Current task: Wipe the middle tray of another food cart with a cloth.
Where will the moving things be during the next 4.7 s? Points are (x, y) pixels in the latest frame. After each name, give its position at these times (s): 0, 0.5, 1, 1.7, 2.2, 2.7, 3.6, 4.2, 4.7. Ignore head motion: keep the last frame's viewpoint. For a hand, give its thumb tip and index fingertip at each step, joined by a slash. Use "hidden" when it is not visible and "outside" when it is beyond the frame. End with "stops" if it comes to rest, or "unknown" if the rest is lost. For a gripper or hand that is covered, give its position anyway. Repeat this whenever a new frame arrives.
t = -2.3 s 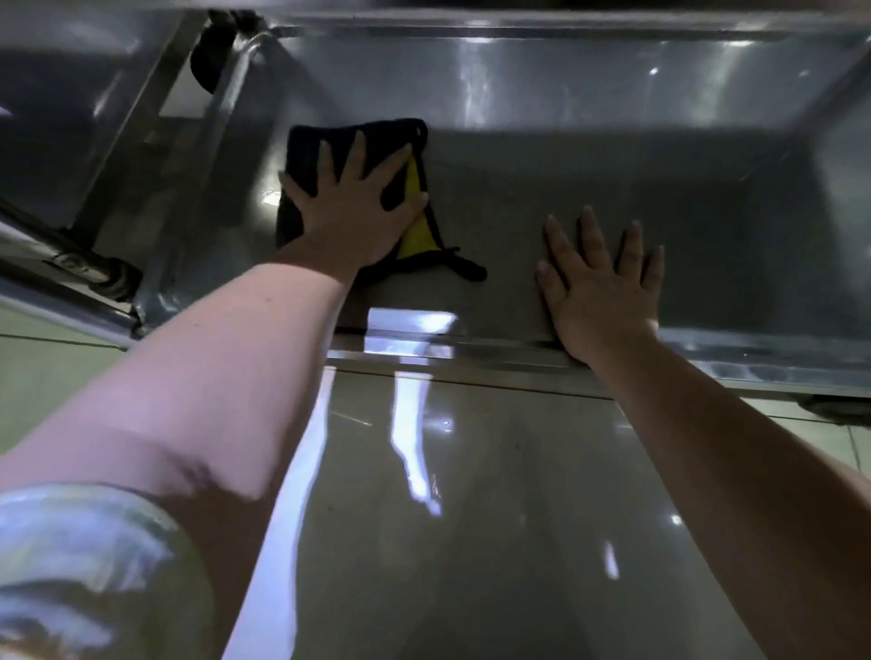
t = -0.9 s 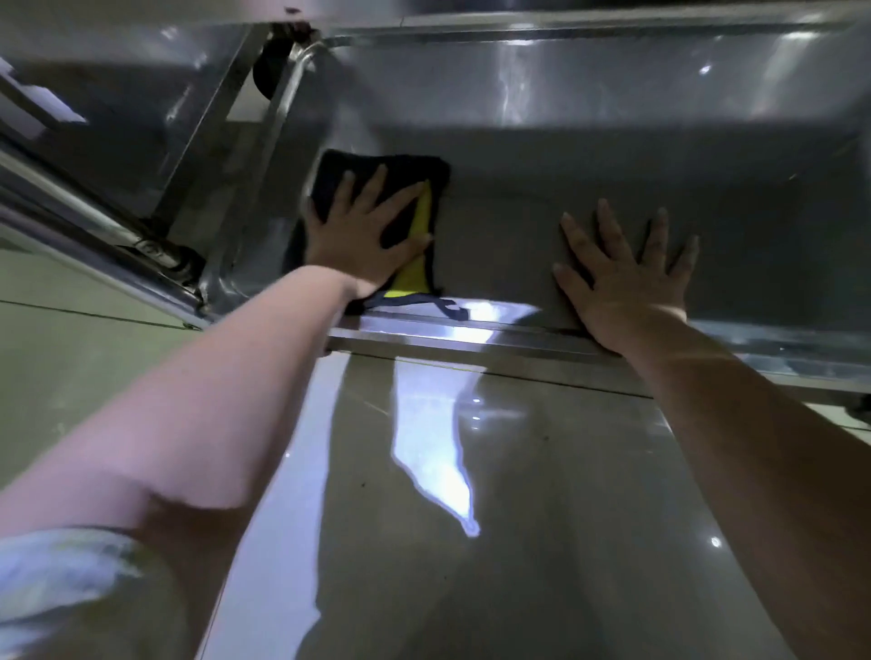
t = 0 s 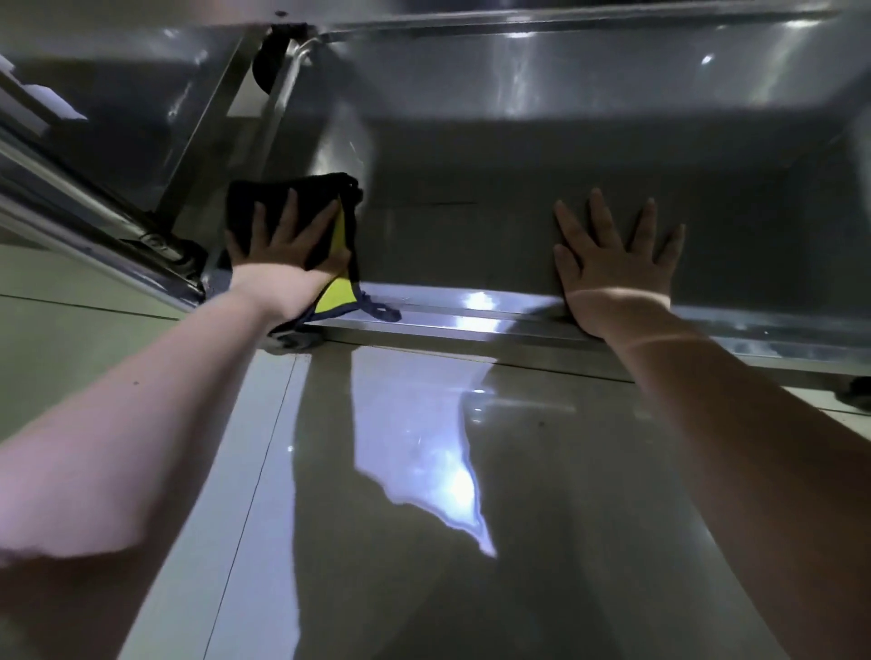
dark gray and yellow cloth: (294, 249) (426, 262) (380, 269) (295, 257) (457, 211) (487, 158) (406, 236) (599, 293) (597, 289)
left hand: (343, 254)/(327, 205) (490, 281)/(485, 215) (446, 276)/(426, 216) (357, 265)/(340, 209) (526, 214)/(503, 161) (556, 170)/(535, 115) (473, 251)/(449, 193) (615, 281)/(621, 239) (522, 243)/(561, 219)
right hand: (560, 248)/(564, 203) (571, 247)/(572, 203) (565, 247)/(568, 203) (567, 250)/(570, 206) (706, 263)/(732, 210) (707, 258)/(735, 203) (703, 257)/(727, 205) (742, 251)/(740, 232) (539, 360)/(541, 347)

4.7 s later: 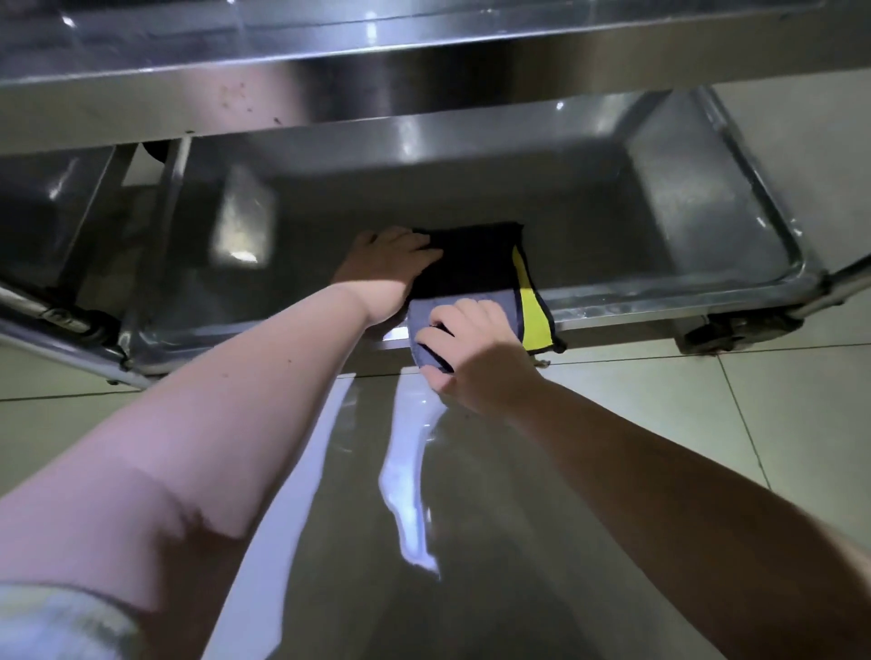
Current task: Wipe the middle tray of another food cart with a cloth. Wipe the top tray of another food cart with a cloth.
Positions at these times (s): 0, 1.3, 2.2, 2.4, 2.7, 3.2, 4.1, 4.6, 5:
dark gray and yellow cloth: (474, 291) (360, 288) hidden hidden hidden hidden hidden hidden hidden
left hand: (411, 265)/(439, 242) (292, 264)/(303, 257) unknown
right hand: (438, 354)/(439, 343) (432, 288)/(413, 267) unknown

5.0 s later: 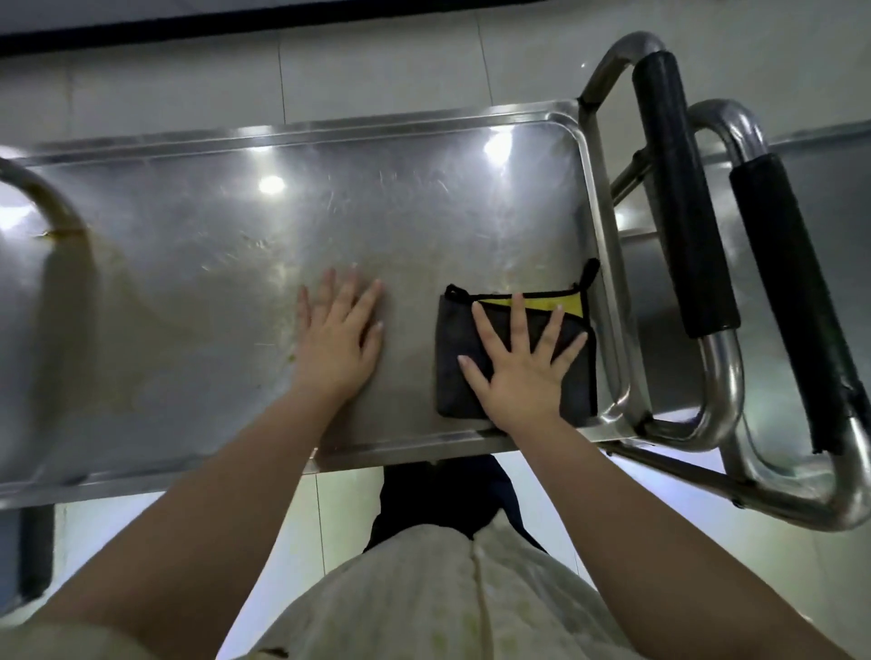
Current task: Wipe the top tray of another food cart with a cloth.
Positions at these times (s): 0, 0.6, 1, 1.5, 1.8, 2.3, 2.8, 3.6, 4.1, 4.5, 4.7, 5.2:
dark gray and yellow cloth: (516, 357) (502, 372) (453, 208) (454, 255) (442, 206) (459, 213) (507, 358) (532, 356) (533, 157) (554, 357) (561, 260) (567, 356)
left hand: (378, 324)/(374, 282) (370, 313)/(363, 269) (367, 313)/(360, 267) (367, 313)/(361, 268) (368, 312)/(353, 264) (366, 309)/(357, 264) (377, 312)/(360, 263) (383, 314)/(365, 263) (381, 311)/(364, 262) (382, 312)/(365, 262) (384, 310)/(368, 261) (385, 309)/(372, 260)
right hand: (464, 354)/(484, 304) (447, 384)/(461, 332) (399, 215)/(416, 171) (402, 262)/(415, 212) (391, 227)/(403, 179) (412, 221)/(423, 172) (458, 369)/(469, 320) (485, 364)/(498, 315) (490, 160)/(505, 121) (508, 358)/(521, 314) (520, 261)/(533, 215) (524, 353)/(544, 304)

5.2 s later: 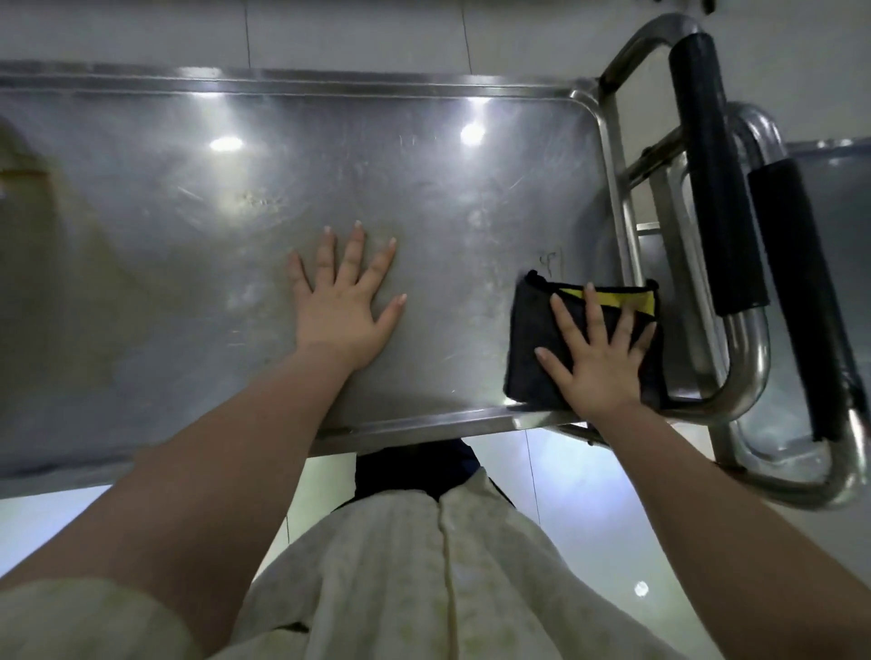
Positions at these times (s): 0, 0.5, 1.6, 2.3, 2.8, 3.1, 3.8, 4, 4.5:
dark gray and yellow cloth: (585, 347) (465, 346) (575, 341) (388, 135) (393, 252) (344, 139) (394, 146) (329, 156) (496, 163)
left hand: (400, 294)/(386, 242) (301, 282)/(304, 237) (280, 275)/(278, 229) (280, 276)/(276, 231) (277, 273)/(274, 229) (275, 271)/(272, 225) (284, 268)/(277, 222) (275, 266)/(258, 216) (281, 259)/(265, 208)
right hand: (543, 344)/(561, 295) (414, 345)/(438, 293) (533, 337)/(560, 295) (339, 133)/(355, 91) (351, 265)/(352, 215) (291, 142)/(306, 96) (348, 148)/(366, 102) (285, 167)/(292, 119) (455, 153)/(482, 118)

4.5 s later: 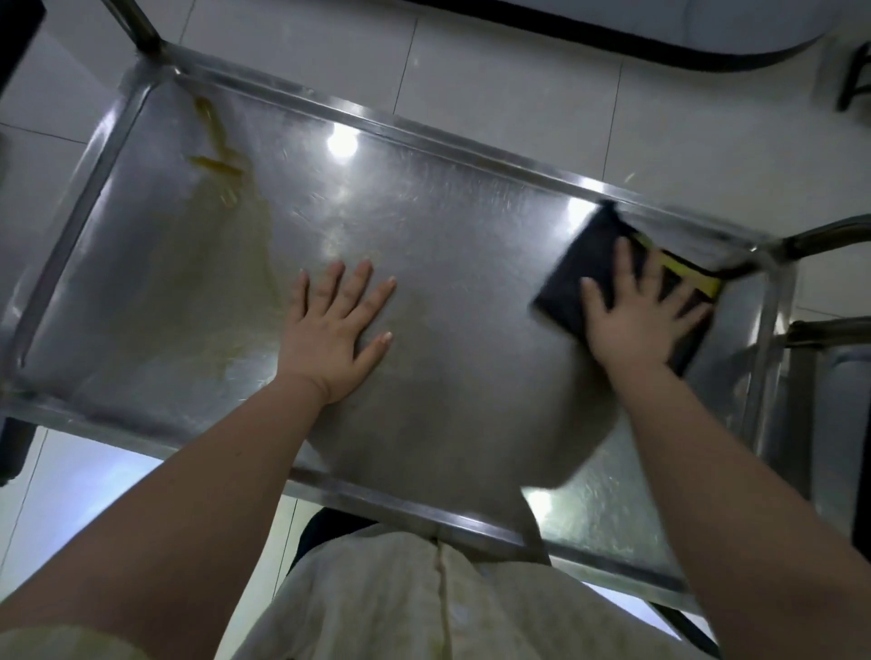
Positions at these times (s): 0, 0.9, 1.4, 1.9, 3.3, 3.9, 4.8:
dark gray and yellow cloth: (626, 297) (461, 364) (658, 478) (509, 463) (415, 423) (413, 418) (330, 383)
left hand: (385, 331)/(386, 278) (383, 313)/(393, 265) (386, 314)/(395, 266) (386, 313)/(398, 266) (373, 308)/(389, 266) (237, 294)/(249, 246) (231, 300)/(242, 255)
right hand: (588, 277)/(626, 244) (414, 356)/(451, 313) (621, 449)/(669, 425) (465, 452)/(501, 400) (366, 420)/(400, 363) (364, 413)/(395, 359) (280, 396)/(298, 338)

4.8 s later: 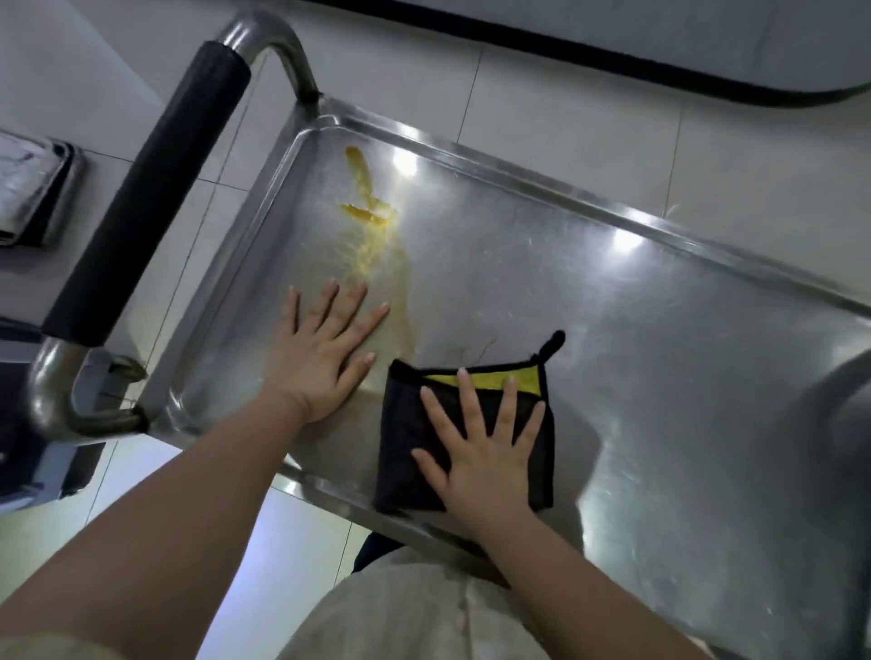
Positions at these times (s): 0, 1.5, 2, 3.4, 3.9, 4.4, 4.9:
dark gray and yellow cloth: (465, 438) (439, 441) (483, 470) (283, 402) (352, 236) (340, 327) (404, 165)
left hand: (370, 350)/(379, 304) (370, 343)/(383, 298) (370, 335)/(388, 294) (323, 440)/(334, 375) (389, 267)/(397, 207) (376, 369)/(391, 311) (446, 194)/(453, 140)
right hand: (416, 449)/(432, 390) (399, 427)/(441, 388) (441, 450)/(488, 412) (454, 327)/(487, 290) (444, 334)/(474, 293) (444, 329)/(478, 289) (443, 327)/(481, 286)

